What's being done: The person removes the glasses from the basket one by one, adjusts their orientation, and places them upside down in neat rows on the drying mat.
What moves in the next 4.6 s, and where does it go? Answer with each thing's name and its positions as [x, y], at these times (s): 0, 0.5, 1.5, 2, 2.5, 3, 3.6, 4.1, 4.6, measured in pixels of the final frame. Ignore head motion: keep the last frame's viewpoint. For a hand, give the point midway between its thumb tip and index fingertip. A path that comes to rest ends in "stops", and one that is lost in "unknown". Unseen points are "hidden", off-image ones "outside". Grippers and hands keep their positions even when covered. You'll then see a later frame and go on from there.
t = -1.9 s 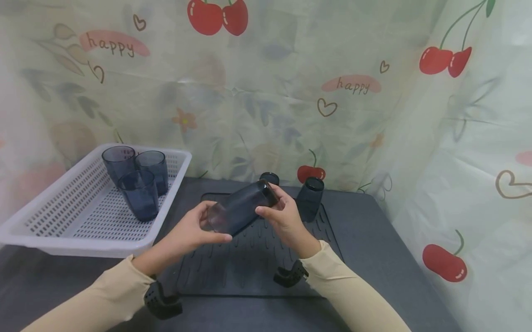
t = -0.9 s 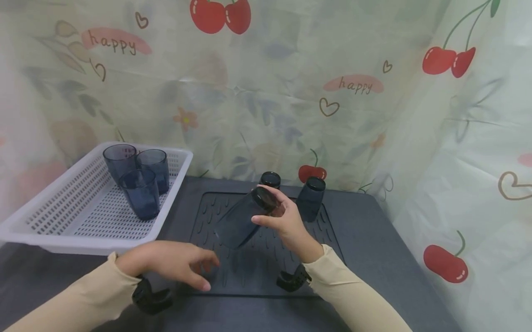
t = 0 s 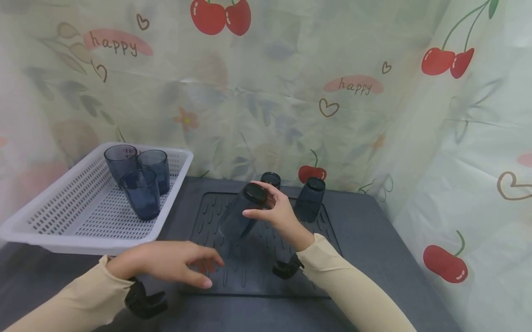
dark blue translucent glass: [242, 213] [237, 210] [235, 198] [232, 195] stops
left hand: [221, 269] [225, 259] [222, 264] stops
right hand: [249, 195] [243, 194] [237, 182] [234, 179] stops

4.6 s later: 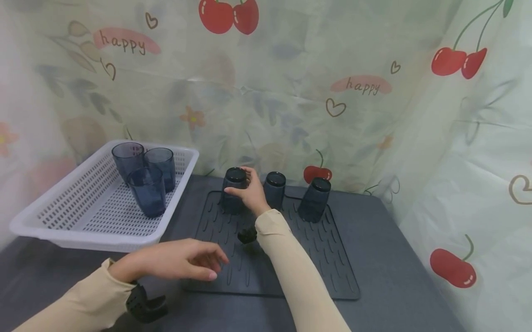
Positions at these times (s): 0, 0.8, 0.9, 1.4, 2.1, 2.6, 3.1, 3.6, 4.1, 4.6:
left hand: [224, 264] [218, 238] [216, 231] [203, 196] [181, 167] [162, 153] [155, 159] [155, 169] [158, 175] [159, 176]

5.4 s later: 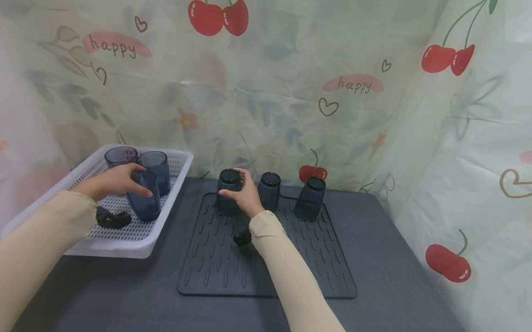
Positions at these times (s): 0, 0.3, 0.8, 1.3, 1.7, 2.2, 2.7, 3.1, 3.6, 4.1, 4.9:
dark blue translucent glass: [143, 195] [143, 195] [140, 197] [139, 197] [138, 189] [138, 183] [136, 178] [140, 175] [154, 177] [171, 179] [202, 190]
left hand: [153, 182] [152, 182] [149, 184] [148, 184] [145, 176] [144, 169] [141, 163] [142, 161] [155, 163] [167, 166] [191, 180]
right hand: [230, 179] [230, 179] [230, 179] [230, 177] [231, 177] [236, 176] [242, 180] [246, 183] [248, 187] [251, 187] [247, 193]

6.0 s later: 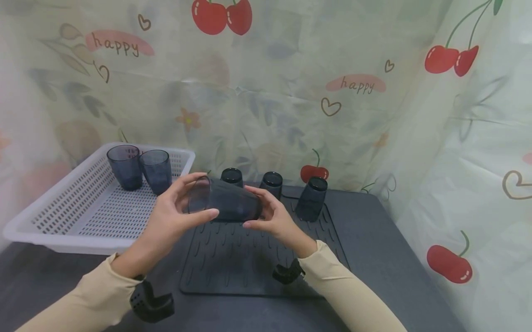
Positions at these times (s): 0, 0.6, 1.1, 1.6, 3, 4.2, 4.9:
dark blue translucent glass: [224, 201] [227, 206] [233, 210] [238, 211] [251, 223] [280, 234] [301, 232]
left hand: [214, 191] [218, 195] [221, 202] [227, 212] [215, 269] [212, 275] [212, 276]
right hand: [245, 204] [246, 212] [253, 211] [262, 199] [267, 204] [285, 215] [304, 210]

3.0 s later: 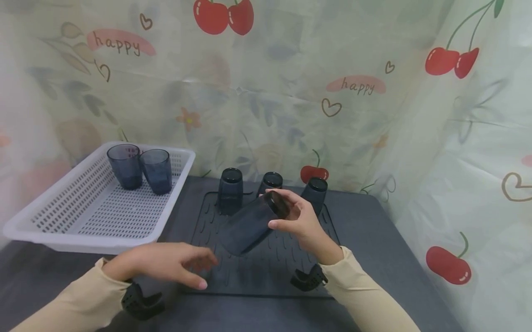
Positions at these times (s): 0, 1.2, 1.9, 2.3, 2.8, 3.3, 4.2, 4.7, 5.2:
dark blue translucent glass: [252, 223] [280, 234] [300, 233] [313, 232] [320, 233] [321, 236] stops
right hand: [267, 204] [285, 216] [304, 211] [315, 210] [322, 213] [322, 217] stops

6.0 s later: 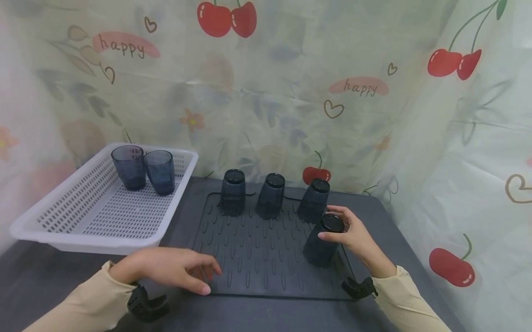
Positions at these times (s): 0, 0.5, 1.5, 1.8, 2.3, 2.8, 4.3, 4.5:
left hand: [217, 277] [218, 277] [218, 274] [221, 264] [220, 238] [201, 174] [124, 148] [128, 152]
right hand: [322, 217] [326, 207] [321, 193] [316, 197] [313, 201] [302, 211] [284, 242] [284, 244]

